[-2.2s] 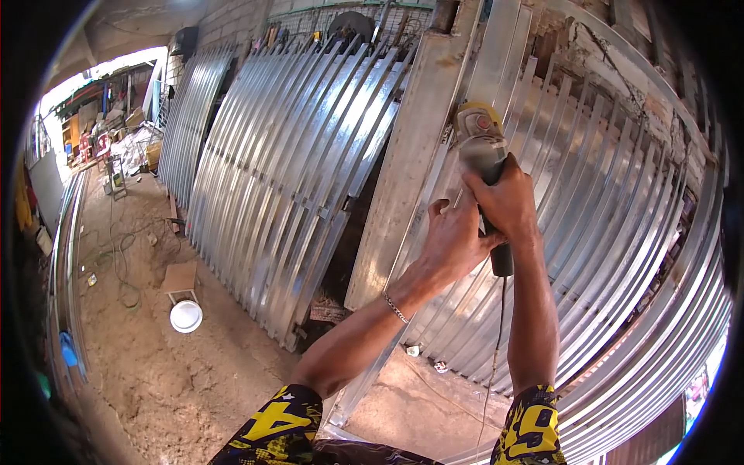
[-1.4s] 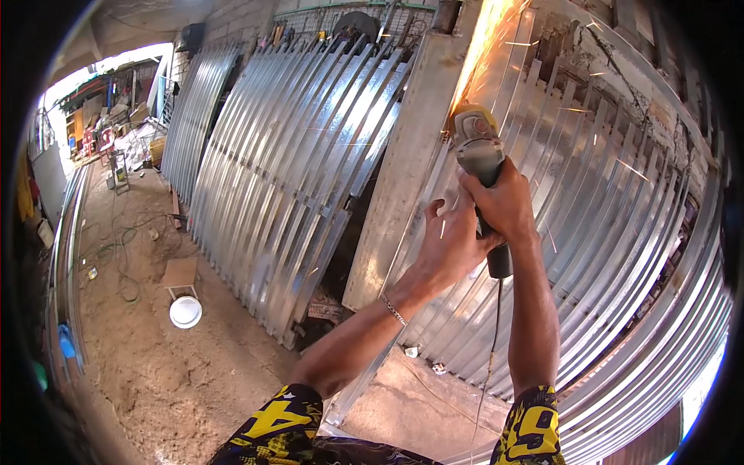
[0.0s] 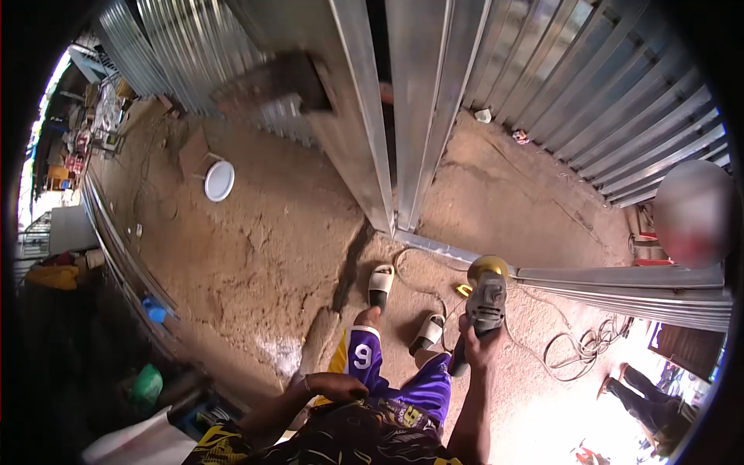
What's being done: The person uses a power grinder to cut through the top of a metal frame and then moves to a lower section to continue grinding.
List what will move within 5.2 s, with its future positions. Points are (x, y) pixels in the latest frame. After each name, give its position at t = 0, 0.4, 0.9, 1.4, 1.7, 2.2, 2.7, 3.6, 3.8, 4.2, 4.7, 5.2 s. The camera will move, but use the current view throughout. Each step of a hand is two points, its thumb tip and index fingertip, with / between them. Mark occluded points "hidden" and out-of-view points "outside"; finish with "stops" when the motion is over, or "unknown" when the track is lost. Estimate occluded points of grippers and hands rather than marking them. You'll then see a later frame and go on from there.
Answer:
angle grinder with yellow disc: (485, 314) (464, 298) (436, 266) (413, 255) (415, 252) (414, 255) (408, 242) (409, 236) (411, 234) stops
left hand: (357, 406)/(361, 402) (376, 419)/(378, 415) (433, 293)/(439, 280) (423, 260)/(421, 258) (428, 264)/(424, 257) (424, 265)/(422, 253) (415, 255)/(413, 245) (417, 245)/(414, 238) stops
right hand: (462, 320)/(476, 310) (448, 309)/(467, 292) (430, 277)/(446, 260) (415, 268)/(424, 253) (415, 266)/(426, 252) (413, 261)/(423, 255) (408, 250)/(417, 239) (411, 241)/(421, 231) (414, 240)/(425, 226) (417, 243)/(426, 231) (420, 235)/(431, 224) (421, 238)/(430, 225)

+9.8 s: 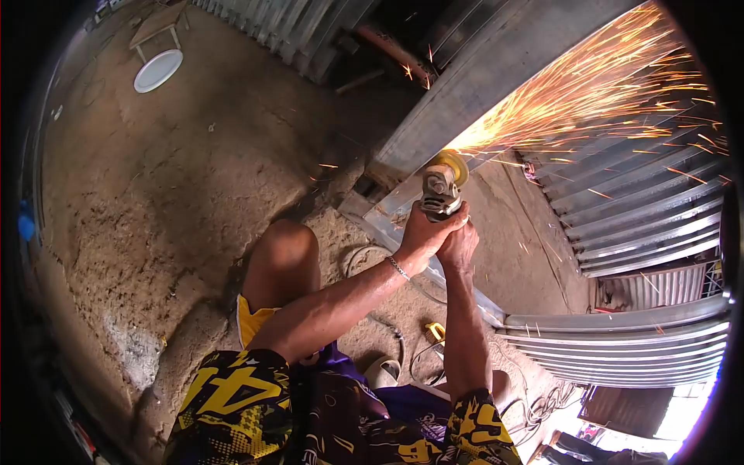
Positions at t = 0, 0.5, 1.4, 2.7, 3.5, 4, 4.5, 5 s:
right hand: (431, 219)/(454, 203) (436, 220)/(456, 207) (435, 222)/(456, 208) (432, 228)/(456, 213) (438, 221)/(460, 206) (441, 225)/(464, 208) (440, 219)/(464, 201) (447, 225)/(467, 211)

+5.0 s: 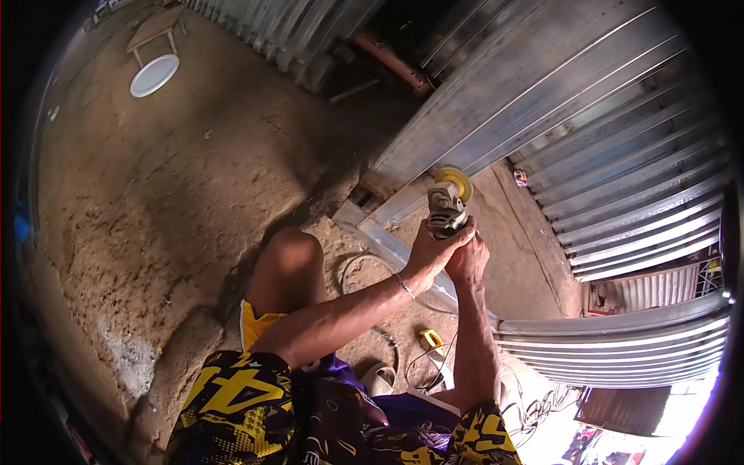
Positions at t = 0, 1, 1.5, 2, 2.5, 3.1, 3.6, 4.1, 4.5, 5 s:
angle grinder with yellow disc: (448, 217) (436, 214) (443, 209) (449, 217) (441, 211) (438, 213) (438, 208) (474, 299) (435, 293) (419, 265)
left hand: (473, 230)/(468, 220) (461, 226)/(452, 218) (469, 220)/(461, 215) (472, 230)/(464, 224) (468, 224)/(459, 215) (462, 222)/(453, 218) (463, 223)/(456, 217) (464, 339)/(459, 298) (426, 327)/(422, 289) (402, 334)/(404, 270)
right hand: (443, 235)/(462, 221) (438, 232)/(455, 218) (448, 226)/(464, 216) (448, 233)/(468, 216) (445, 231)/(461, 219) (442, 228)/(456, 220) (441, 228)/(458, 218) (459, 302)/(456, 302) (429, 294)/(420, 289) (418, 260)/(389, 264)

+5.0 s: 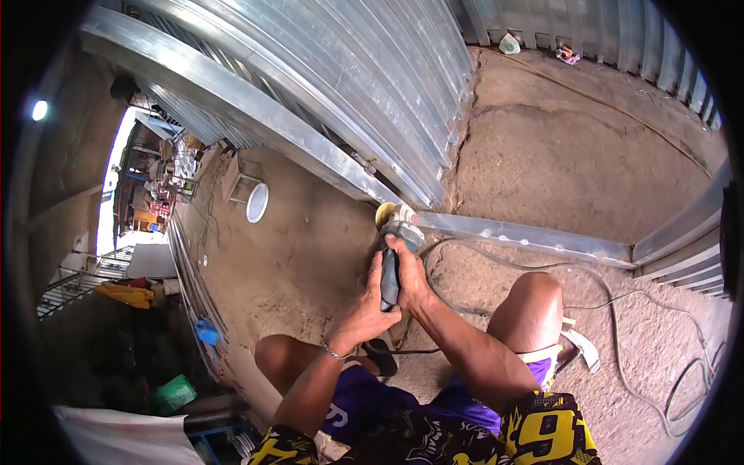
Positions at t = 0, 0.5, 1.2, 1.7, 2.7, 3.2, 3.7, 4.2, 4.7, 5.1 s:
angle grinder with yellow disc: (399, 239) (402, 228) (391, 210) (391, 209) (385, 200) stops
left hand: (398, 310)/(372, 252) (403, 296)/(380, 245) (396, 279)/(372, 227) (396, 283)/(371, 231) (398, 278)/(372, 229) stops
right hand: (388, 237)/(382, 251) (394, 219)/(387, 232) (381, 198)/(380, 215) (378, 203)/(378, 217) (375, 196)/(374, 215) (376, 193)/(374, 209) (375, 197)/(373, 212) (369, 196)/(365, 212) (376, 198)/(376, 215) (376, 197)/(377, 211)

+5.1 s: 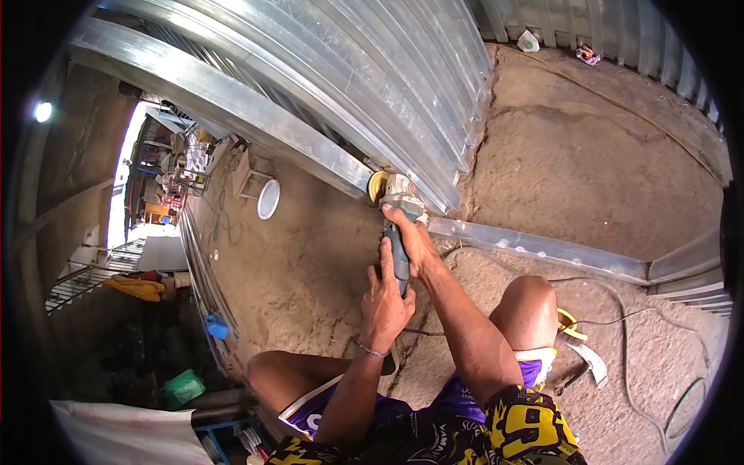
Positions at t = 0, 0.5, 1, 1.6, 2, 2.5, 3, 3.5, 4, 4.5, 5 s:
left hand: (408, 289)/(382, 239) (414, 290)/(385, 241) (425, 288)/(389, 239) (423, 285)/(387, 238) (427, 292)/(394, 243) (426, 284)/(392, 236) (424, 285)/(390, 238) stops

